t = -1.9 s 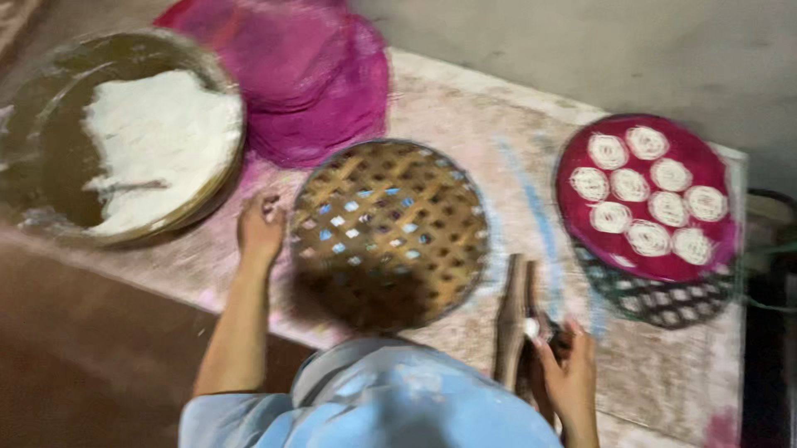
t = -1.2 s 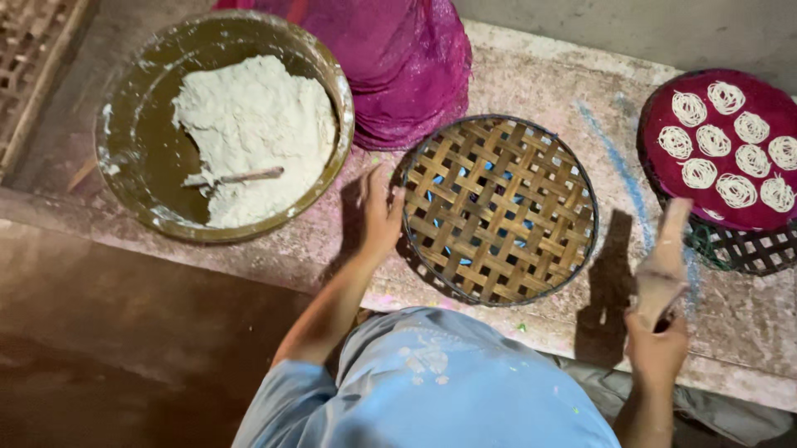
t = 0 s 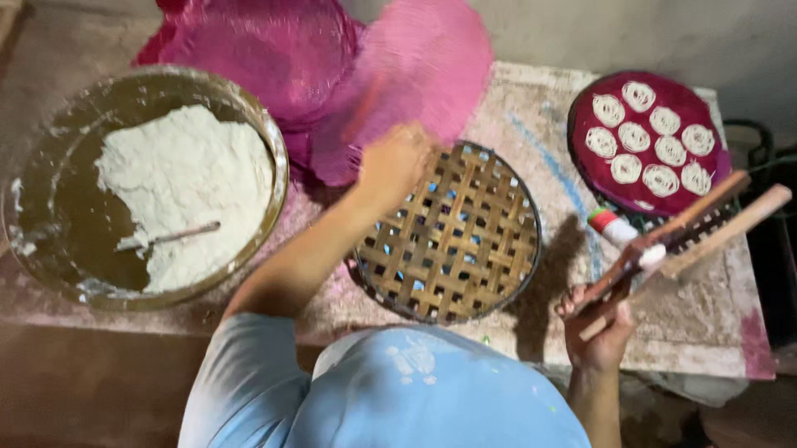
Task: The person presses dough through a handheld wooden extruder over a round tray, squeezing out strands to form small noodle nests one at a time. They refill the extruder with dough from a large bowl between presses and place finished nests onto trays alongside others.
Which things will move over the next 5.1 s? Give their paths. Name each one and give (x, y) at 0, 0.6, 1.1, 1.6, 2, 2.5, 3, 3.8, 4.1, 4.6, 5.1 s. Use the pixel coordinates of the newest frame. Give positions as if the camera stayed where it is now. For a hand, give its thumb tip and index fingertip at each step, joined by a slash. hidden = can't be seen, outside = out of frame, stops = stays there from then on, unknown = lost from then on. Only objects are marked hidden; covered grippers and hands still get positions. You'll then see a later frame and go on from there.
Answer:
wooden handheld dough extruder: (653, 255) (589, 241) (465, 253) (457, 243) (464, 237) (462, 231) (444, 236) (417, 204) (428, 189) (436, 178) (397, 219)
round purple mesh liner: (401, 87) (440, 212) stops
left hand: (426, 149)/(427, 145) (455, 304)/(458, 280) (352, 188)/(386, 201) (355, 185)/(382, 202) (365, 182)/(392, 197) (421, 230)/(430, 216) (350, 180)/(384, 175) (312, 157)/(341, 173) (332, 147)/(355, 159) (394, 198)/(390, 177) (389, 244)/(386, 199)
right hand: (627, 301)/(602, 283) (587, 297)/(557, 297) (506, 262)/(511, 300) (485, 258)/(503, 284) (495, 252)/(513, 277) (490, 252)/(501, 270) (483, 246)/(489, 277) (450, 207)/(459, 223) (461, 194)/(481, 212) (466, 189)/(475, 203) (450, 263)/(469, 230)

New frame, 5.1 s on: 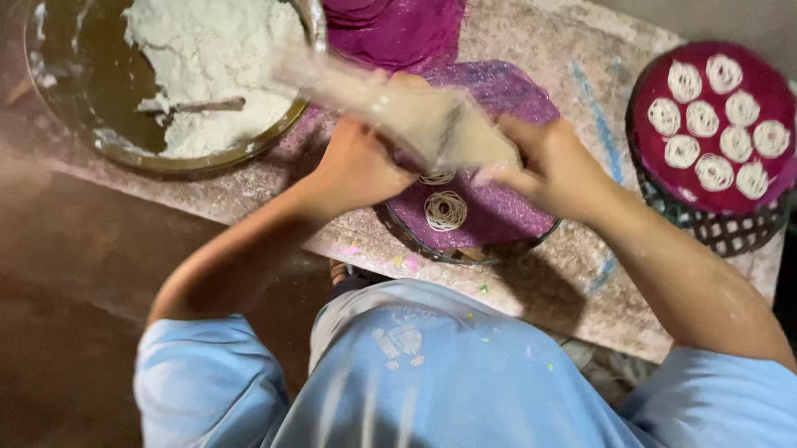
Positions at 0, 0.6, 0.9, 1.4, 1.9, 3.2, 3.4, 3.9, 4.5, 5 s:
wooden handheld dough extruder: (433, 127) (229, 224) (139, 105) (60, 50) (61, 59) (107, 2) outside outside (130, 39) (128, 26)
thin wooden-handled dough spatula: (197, 107) (197, 107) (197, 107) (158, 89) (173, 98) outside (172, 72) (218, 69) (80, 14) (87, 15)
left hand: (419, 151)/(429, 96) (188, 234)/(218, 199) (116, 141)/(159, 142) (98, 75)/(66, 48) (101, 74)/(62, 45) (141, 33)/outside (136, 28)/outside (136, 30)/outside (152, 69)/(130, 20) (160, 67)/outside
right hand: (477, 187)/(505, 161) (297, 230)/(322, 224) (294, 73)/(298, 73) (203, 113)/(189, 88) (210, 116)/(214, 111) (231, 38)/(223, 18) (202, 88)/(189, 54) (237, 85)/(234, 63) (177, 25)/(165, 15) (168, 36)/(158, 24)

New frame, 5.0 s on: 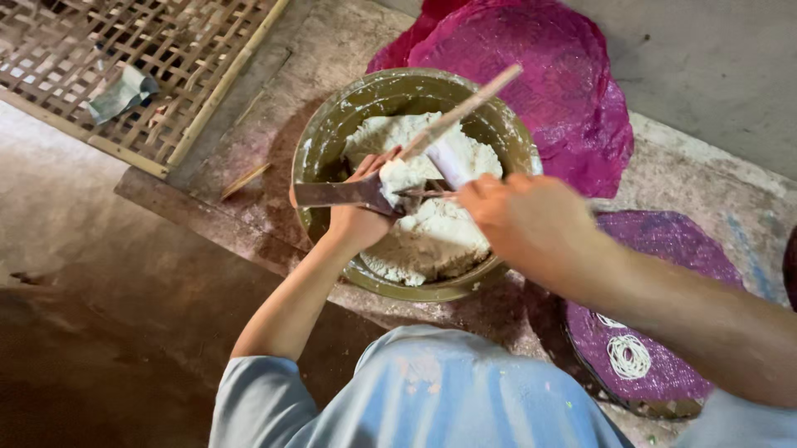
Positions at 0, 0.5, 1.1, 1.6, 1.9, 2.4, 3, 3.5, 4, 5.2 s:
wooden handheld dough extruder: (398, 174) (407, 169) (391, 137) (355, 110) (386, 144) (542, 317) (686, 334) (764, 361) (707, 334) (672, 276)
round purple mesh liner: (655, 309) (655, 309) (655, 309) (655, 309) (655, 309) (655, 309) (702, 317) (639, 304) (664, 304) (664, 304)
round woven bamboo tray: (656, 321) (656, 321) (656, 321) (656, 321) (656, 321) (656, 321) (695, 326) (639, 312) (670, 312) (670, 312)
thin wooden-handled dough spatula: (433, 194) (452, 180) (440, 203) (423, 209) (418, 226) stops
left hand: (410, 206)/(406, 154) (401, 189)/(407, 152) (393, 161)/(382, 126) (324, 103)/(339, 94) (393, 193)/(391, 187) (511, 342)/(518, 298) (659, 309)/(682, 270) (563, 289)/(552, 260) (655, 233)/(701, 216) (598, 175)/(637, 188)
right hand: (490, 215)/(480, 203) (535, 214)/(517, 200) (444, 214)/(435, 173) (437, 229)/(418, 198) (477, 167)/(475, 114) (610, 364)/(618, 354) (699, 420)/(678, 365) (788, 443)/(724, 390) (755, 371)/(683, 393) (704, 308)/(684, 339)

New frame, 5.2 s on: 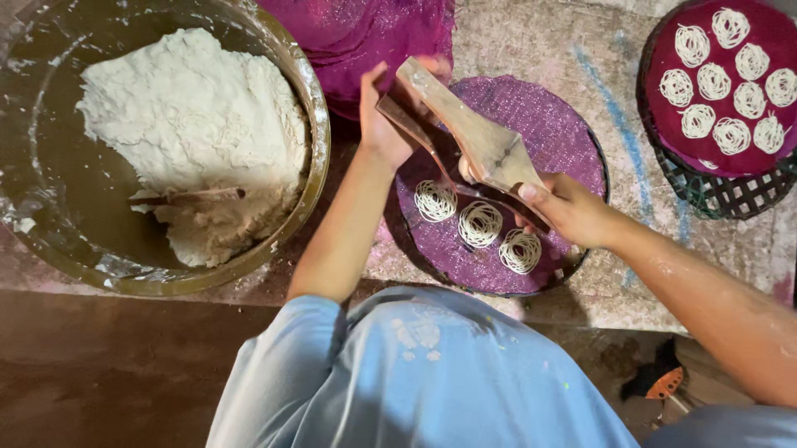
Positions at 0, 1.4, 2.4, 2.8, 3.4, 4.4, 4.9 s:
wooden handheld dough extruder: (488, 159) (501, 115) (518, 98) (567, 121) (613, 155) (516, 94) (533, 83)
left hand: (380, 61)/(426, 64) (383, 24)/(417, 42) (435, 119)/(442, 97) (423, 175)/(431, 171) (436, 160)/(436, 154) outside/(443, 18) outside/(454, 12)
right hand: (523, 185)/(521, 217) (536, 132)/(536, 171) (549, 126)/(541, 154) (612, 173)/(550, 166) (646, 205)/(580, 188) (552, 103)/(548, 142) (567, 96)/(561, 124)

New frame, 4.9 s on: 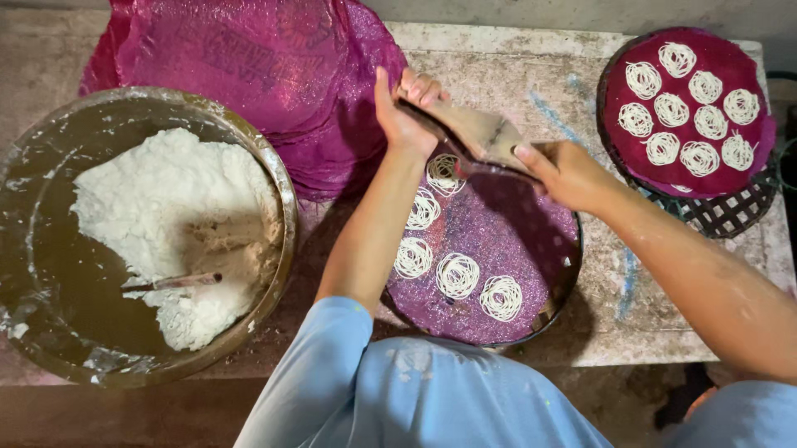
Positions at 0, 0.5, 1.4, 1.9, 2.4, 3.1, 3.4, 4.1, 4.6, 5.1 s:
wooden handheld dough extruder: (486, 142) (498, 122) (601, 254) (580, 260) (394, 442) (218, 342) (208, 271) (104, 308) (122, 299) (26, 291)
small white noodle nest: (446, 174) (446, 174) (446, 174) (446, 174) (446, 174) (446, 174) (446, 174) (469, 185) (352, 180) hidden
left hand: (374, 64)/(402, 90) (437, 114)/(452, 124) (552, 356)/(553, 355) (262, 310)/(237, 273) (401, 423)/(403, 394) (149, 344)/(180, 334) (229, 315)/(238, 299) (155, 314)/(132, 307) (158, 300)/(98, 282) (71, 295)/outside
right hand: (518, 152)/(521, 173) (533, 146)/(530, 172) (616, 283)/(543, 329) (594, 286)/(532, 336) outside/(445, 393) (379, 272)/(354, 277) (349, 151)/(338, 96) (470, 174)/(475, 167) (373, 201)/(360, 169) (103, 316)/(96, 285)

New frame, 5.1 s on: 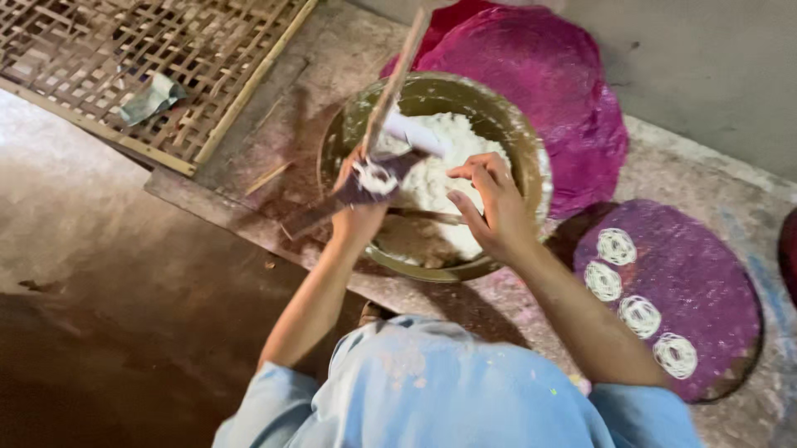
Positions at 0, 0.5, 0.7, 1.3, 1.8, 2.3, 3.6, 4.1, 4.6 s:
wooden handheld dough extruder: (377, 164) (339, 131) (328, 133) (365, 119) (387, 155) (393, 108) (403, 140) (405, 145) (402, 105)
thin wooden-handled dough spatula: (430, 217) (416, 178) (389, 161) (449, 208) (397, 166) (416, 178) (410, 150) (416, 151) (422, 175)
left hand: (395, 181)/(371, 143) (357, 130)/(347, 104) (358, 133)/(340, 105) (363, 139)/(360, 95) (396, 181)/(403, 151) (388, 138)/(395, 98) (403, 165)/(416, 123) (402, 158)/(416, 113) (395, 124)/(402, 88)
right hand: (451, 196)/(454, 175) (430, 193)/(419, 174) (409, 175)/(401, 150) (471, 221)/(457, 214) (420, 183)/(407, 170) (420, 203)/(420, 170) (426, 176)/(425, 169) (439, 174)/(436, 157) (430, 203)/(431, 174)

